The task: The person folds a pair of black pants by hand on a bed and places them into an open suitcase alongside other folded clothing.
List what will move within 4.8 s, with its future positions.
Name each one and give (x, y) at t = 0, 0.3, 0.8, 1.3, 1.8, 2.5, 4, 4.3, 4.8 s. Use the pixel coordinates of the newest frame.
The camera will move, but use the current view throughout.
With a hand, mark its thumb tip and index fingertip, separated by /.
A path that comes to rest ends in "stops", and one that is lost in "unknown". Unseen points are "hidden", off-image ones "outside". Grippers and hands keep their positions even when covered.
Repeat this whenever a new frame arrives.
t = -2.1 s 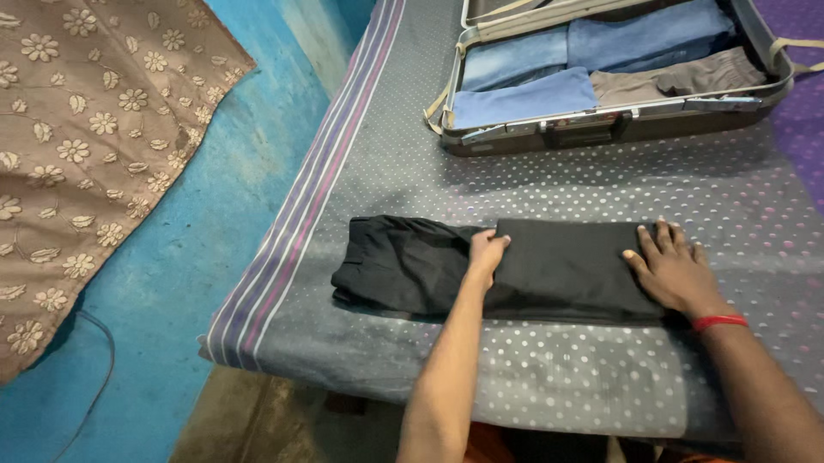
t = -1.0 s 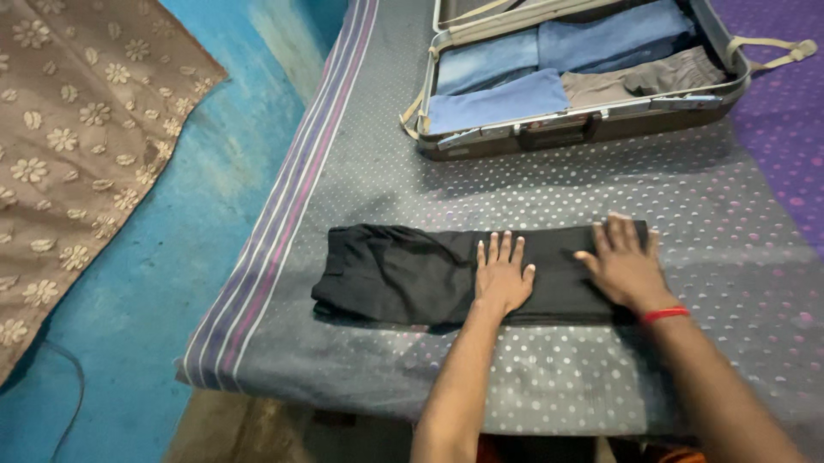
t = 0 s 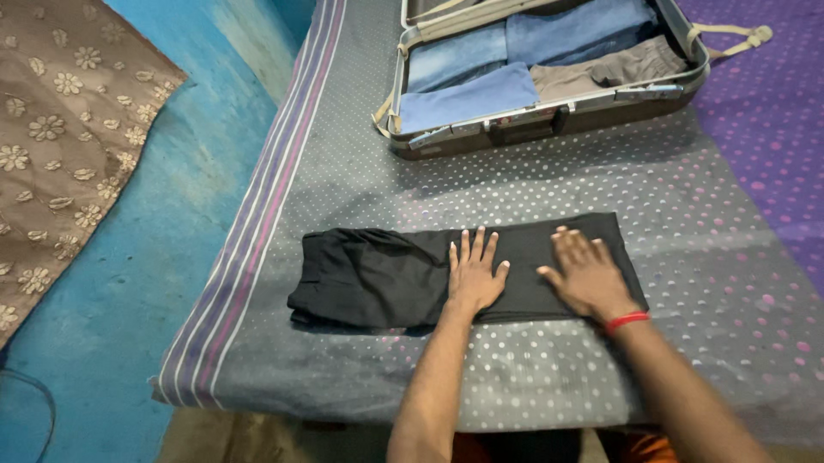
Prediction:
black pants: (463, 274) (463, 274) (463, 274) (463, 274) (463, 274) (463, 274) (463, 274) (463, 274) (447, 263)
left hand: (505, 267)/(492, 233) (515, 257)/(501, 226) (502, 276)/(487, 243) (487, 276)/(466, 238) (488, 278)/(466, 242) (491, 275)/(468, 240) (499, 249)/(482, 218) (418, 255)/(399, 239) (341, 282)/(326, 302)
right hand: (540, 270)/(557, 232) (595, 258)/(622, 225) (609, 254)/(625, 223) (485, 262)/(495, 228) (598, 223)/(624, 196) (639, 253)/(668, 222) (612, 236)/(645, 199) (477, 247)/(480, 209) (428, 251)/(434, 216)

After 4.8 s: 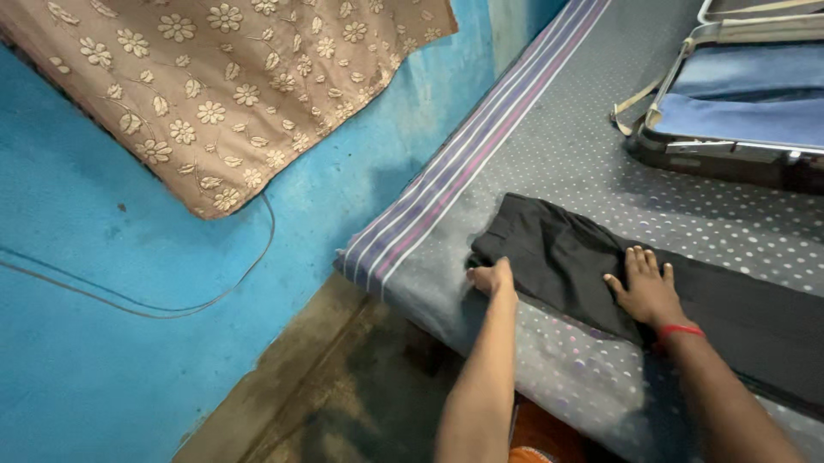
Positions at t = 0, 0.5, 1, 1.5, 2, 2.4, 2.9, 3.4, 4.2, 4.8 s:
black pants: (650, 298) (698, 314) (774, 322) (803, 358) (779, 356) (783, 343) (791, 344) (782, 345) stops
left hand: (503, 259)/(478, 269) (536, 218)/(534, 210) outside outside (650, 294)/(633, 301) (661, 286)/(651, 285) (720, 288)/(711, 258) (734, 289)/(714, 260) (705, 291)/(687, 259) (776, 339)/(762, 339)
right hand: (607, 277)/(632, 248) (638, 259)/(656, 241) outside outside outside outside outside (795, 316)/outside (748, 306)/(795, 280) (807, 359)/(811, 352)

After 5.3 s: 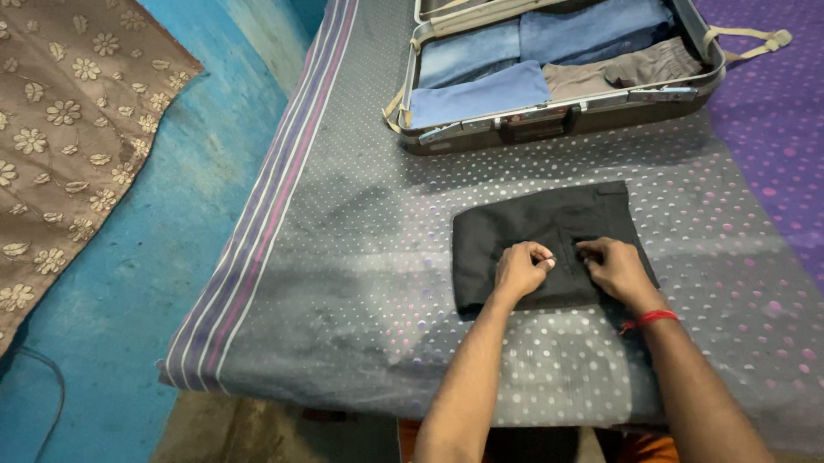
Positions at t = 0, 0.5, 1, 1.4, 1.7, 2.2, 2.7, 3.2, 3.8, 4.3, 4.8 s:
left hand: (552, 262)/(548, 257) (551, 260)/(548, 255) (559, 258)/(554, 256) (560, 251)/(557, 248) (556, 251)/(548, 236) (557, 261)/(555, 246) (554, 258)/(558, 250) (556, 253)/(557, 249) (561, 251)/(559, 247) (557, 267)/(560, 254) (558, 272)/(561, 262)
right hand: (587, 259)/(580, 242) (578, 266)/(562, 257) (574, 256)/(573, 250) (572, 257)/(566, 252) (569, 260)/(561, 250) (569, 264)/(561, 253) (569, 259)/(568, 251) stops

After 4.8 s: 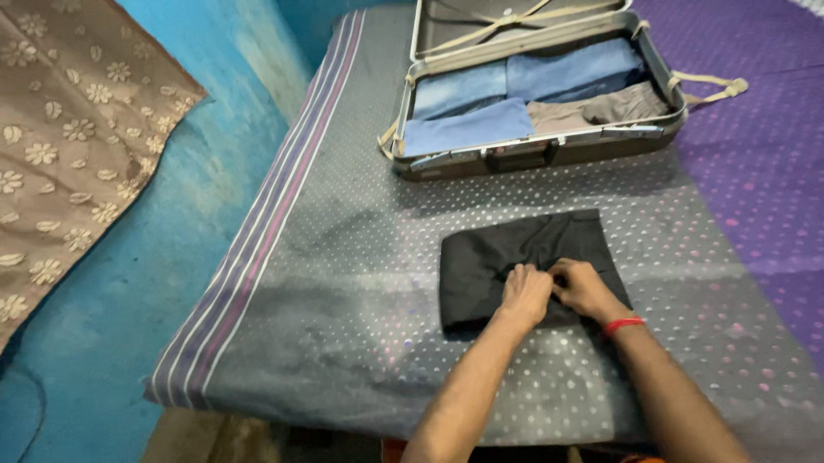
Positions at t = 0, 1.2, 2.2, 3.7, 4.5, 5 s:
left hand: (537, 295)/(540, 285) (541, 285)/(537, 280) (534, 278)/(532, 274) (505, 278)/(499, 238) (488, 256)/(472, 234) (464, 265)/(449, 270)
right hand: (551, 285)/(548, 276) (545, 288)/(549, 277) (548, 280)/(544, 278) (493, 256)/(500, 224) (536, 283)/(538, 242) (592, 258)/(614, 253)

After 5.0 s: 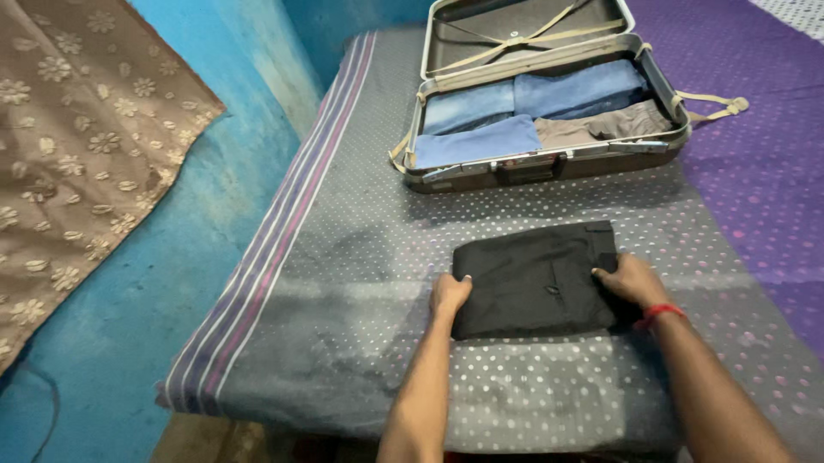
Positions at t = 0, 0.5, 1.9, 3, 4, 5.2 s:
black pants: (537, 282) (538, 238) (529, 287) (529, 287) (538, 267) (519, 88)
left hand: (468, 279)/(452, 284) (457, 234)/(452, 238) (515, 297)/(498, 268) (510, 303)/(490, 270) (458, 257)/(464, 265) (449, 101)/(434, 91)
right hand: (595, 273)/(617, 268) (599, 208)/(595, 213) (543, 291)/(567, 260) (532, 295)/(548, 264) (596, 248)/(598, 242) (587, 76)/(583, 73)

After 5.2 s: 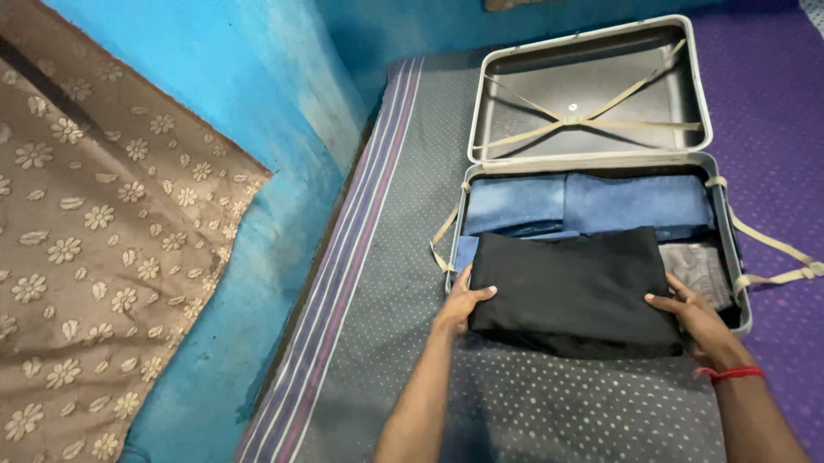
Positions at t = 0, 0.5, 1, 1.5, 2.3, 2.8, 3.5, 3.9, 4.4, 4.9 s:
black pants: (572, 291) (554, 222) (534, 209) (529, 209) (521, 205) stops
left hand: (497, 291)/(483, 260) (495, 233)/(484, 208) (490, 217)/(474, 194) (497, 223)/(492, 205) (522, 223)/(509, 204) (581, 245)/(567, 226) outside outside outside outside
right hand: (649, 299)/(646, 274) (613, 226)/(620, 213) (581, 213)/(588, 203) (569, 208)/(581, 196) (557, 213)/(572, 195) (628, 252)/(645, 232) outside outside outside outside

